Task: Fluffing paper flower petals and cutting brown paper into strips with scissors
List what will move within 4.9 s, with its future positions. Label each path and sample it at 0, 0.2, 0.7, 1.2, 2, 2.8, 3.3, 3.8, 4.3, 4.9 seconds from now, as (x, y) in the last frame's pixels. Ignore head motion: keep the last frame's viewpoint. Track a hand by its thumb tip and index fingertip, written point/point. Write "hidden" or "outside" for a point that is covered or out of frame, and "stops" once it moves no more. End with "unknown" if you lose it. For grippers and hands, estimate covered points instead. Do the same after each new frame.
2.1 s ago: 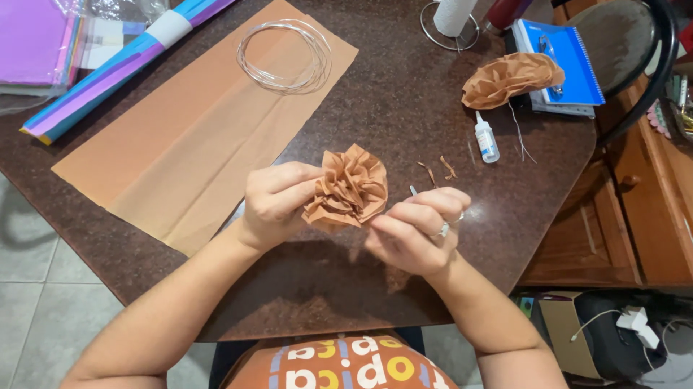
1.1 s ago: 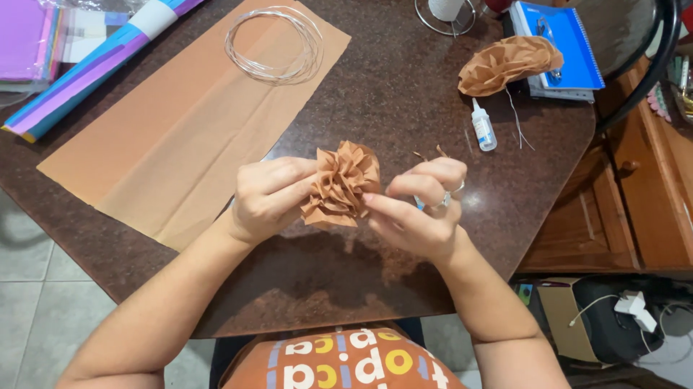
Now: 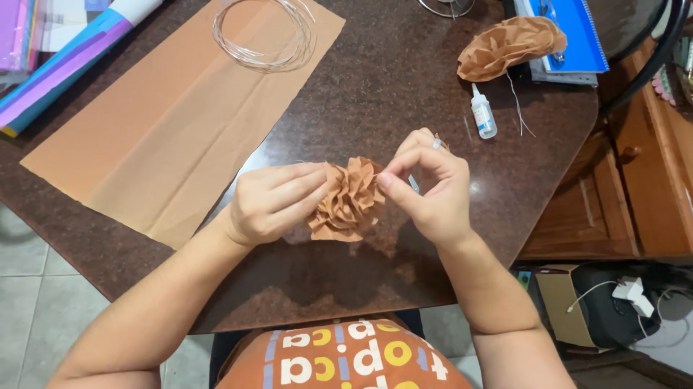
round brown paper flower: (346, 200) (344, 195) (345, 196) (347, 213) (348, 220) (335, 167) (310, 137) (318, 138) (322, 160) (318, 134)
left hand: (325, 206)/(330, 191) (323, 205)/(332, 188) (328, 206)/(332, 189) (336, 202)/(334, 203) (340, 211)/(331, 212) (331, 181)/(328, 179) (325, 155)/(323, 152) (321, 156)/(316, 154) (337, 189)/(331, 189) (325, 151)/(318, 140)
right hand: (375, 178)/(382, 178) (373, 192)/(376, 174) (372, 195)/(366, 203) (368, 203)/(368, 194) (373, 210)/(371, 204) (340, 180)/(337, 163) (333, 169)/(331, 159) (334, 169)/(330, 169) (339, 192)/(326, 183) (319, 167)/(324, 175)

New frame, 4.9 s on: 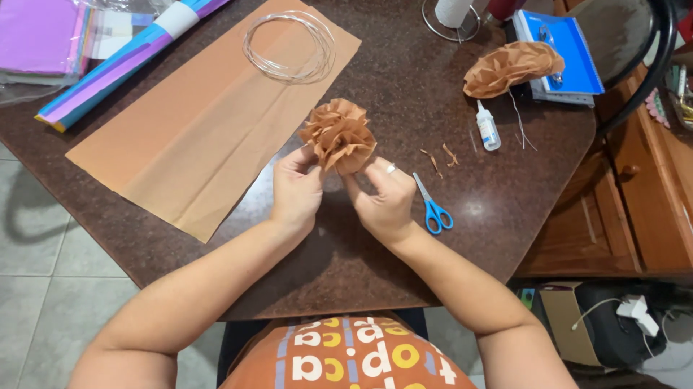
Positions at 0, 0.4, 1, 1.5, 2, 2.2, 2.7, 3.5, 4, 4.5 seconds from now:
round brown paper flower: (339, 136) (345, 139) (336, 135) (325, 123) (340, 134) (324, 124) (332, 125) (320, 121) (336, 133) (322, 126)
left hand: (343, 153)/(337, 143) (349, 159)/(343, 163) (334, 148)/(330, 150) (329, 145)/(326, 139) (339, 159)/(339, 158) (329, 142)/(324, 135) (331, 148)/(327, 137) (326, 142)/(320, 131) (342, 157)/(339, 143) (328, 144)/(324, 132)
right hand: (339, 166)/(344, 173) (346, 174)/(346, 171) (330, 180)/(339, 169) (338, 171)/(336, 162) (348, 173)/(349, 184) (332, 177)/(343, 160) (349, 169)/(348, 182) (349, 164)/(348, 157) (348, 178)/(357, 192) (339, 173)/(337, 176)

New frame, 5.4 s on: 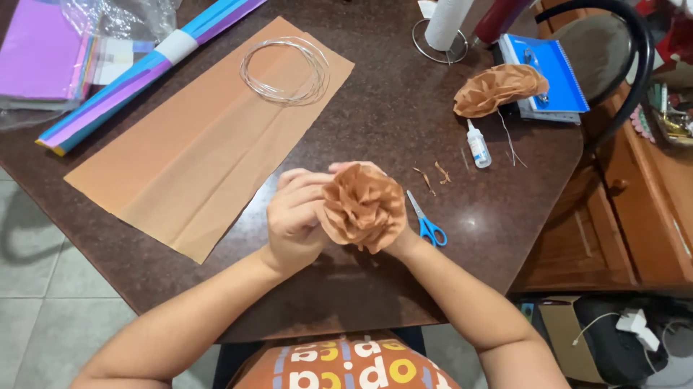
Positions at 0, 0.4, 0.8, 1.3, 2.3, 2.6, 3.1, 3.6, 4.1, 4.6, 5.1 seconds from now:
round brown paper flower: (363, 206) (343, 178) (378, 147) (344, 153) (345, 172) (353, 173) (367, 176) (367, 184) (398, 179) (366, 184) (363, 186)
left hand: (353, 213)/(347, 215) (343, 191)/(342, 198) (343, 171)/(342, 160) (357, 185)/(355, 184) (339, 183)/(340, 187) (345, 181)/(352, 177) (353, 197)/(352, 185) (363, 200)/(361, 197) (352, 195)/(354, 188) (342, 181)/(342, 177) (332, 182)/(341, 186)
right hand: (353, 216)/(361, 220) (342, 208)/(347, 201) (373, 164)/(380, 165) (351, 180)/(359, 181) (341, 204)/(354, 204) (338, 207)/(351, 171) (345, 196)/(354, 188) (363, 198)/(362, 174) (380, 185)/(378, 170) (364, 189)/(373, 178) (361, 196)/(366, 184)

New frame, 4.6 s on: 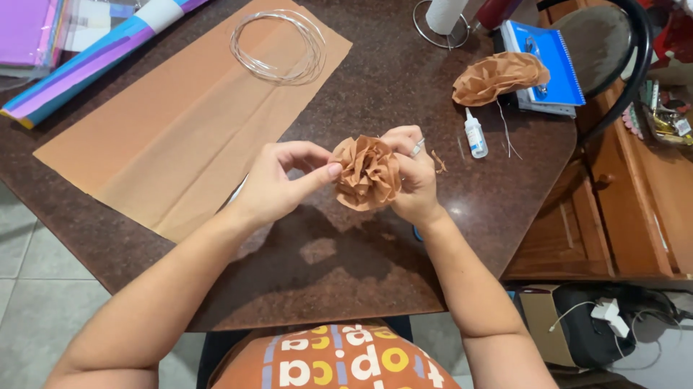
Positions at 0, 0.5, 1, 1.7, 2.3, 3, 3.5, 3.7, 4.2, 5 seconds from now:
round brown paper flower: (365, 173) (362, 176) (358, 187) (357, 182) (363, 183) (357, 210) (351, 220) (347, 177) (368, 153) (365, 165)
left hand: (340, 169)/(340, 165) (331, 171)/(340, 175) (336, 180)/(333, 190) (348, 189)/(340, 196) (344, 182)/(340, 189) (338, 195)/(337, 190) (338, 195)/(335, 195) (319, 153)/(317, 146) (340, 187)/(346, 186) (344, 188)/(336, 191)
right hand: (363, 178)/(371, 167) (358, 185)/(363, 173) (353, 194)/(360, 184) (353, 190)/(361, 177) (357, 188)/(361, 179) (359, 203)/(355, 202) (360, 204)/(353, 209) (354, 185)/(354, 180) (360, 165)/(366, 159) (348, 173)/(354, 170)

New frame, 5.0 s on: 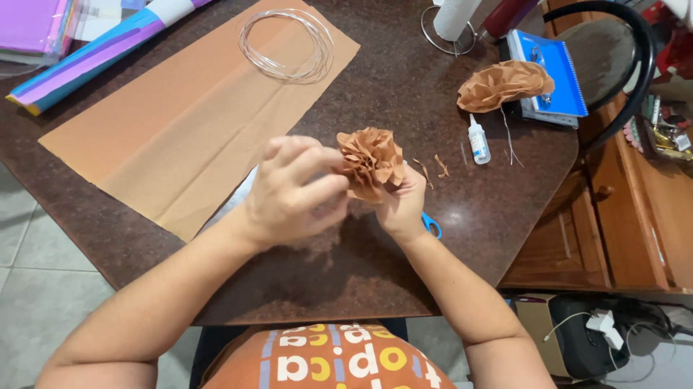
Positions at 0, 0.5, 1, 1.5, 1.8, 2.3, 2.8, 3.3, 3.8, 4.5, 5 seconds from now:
round brown paper flower: (369, 163) (367, 162) (365, 165) (366, 159) (367, 162) (362, 162) (367, 148) (364, 152) stops
left hand: (349, 184)/(341, 187) (350, 191)/(344, 192) (354, 178)/(337, 186) (361, 189)/(353, 190) (359, 191)/(343, 189) (355, 179)/(347, 185) (361, 192)/(357, 188) (359, 186)/(358, 187) (360, 191)/(356, 194) (368, 191)/(355, 191) (358, 173)/(353, 189)

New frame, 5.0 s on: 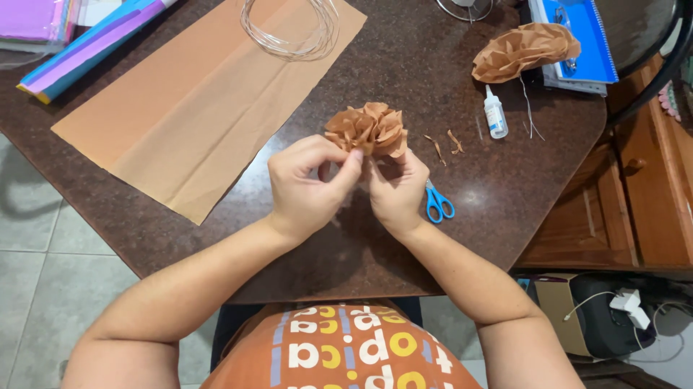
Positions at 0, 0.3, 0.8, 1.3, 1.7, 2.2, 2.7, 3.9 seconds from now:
round brown paper flower: (367, 131) (372, 135) (372, 132) (376, 137) (371, 136) (373, 136) (384, 134) (373, 133)
left hand: (360, 150)/(356, 166) (369, 159)/(364, 163) (370, 159)/(362, 174) (367, 161)/(362, 153) (370, 161)/(359, 167) (371, 161)/(363, 166) (352, 158)/(350, 154) (354, 153)/(345, 161)
right hand: (362, 150)/(368, 149) (363, 154)/(376, 154) (365, 152)/(373, 143) (362, 151)/(374, 134) (363, 155)/(371, 146) (369, 150)/(370, 146) (370, 147)/(378, 146) (364, 151)/(372, 145)

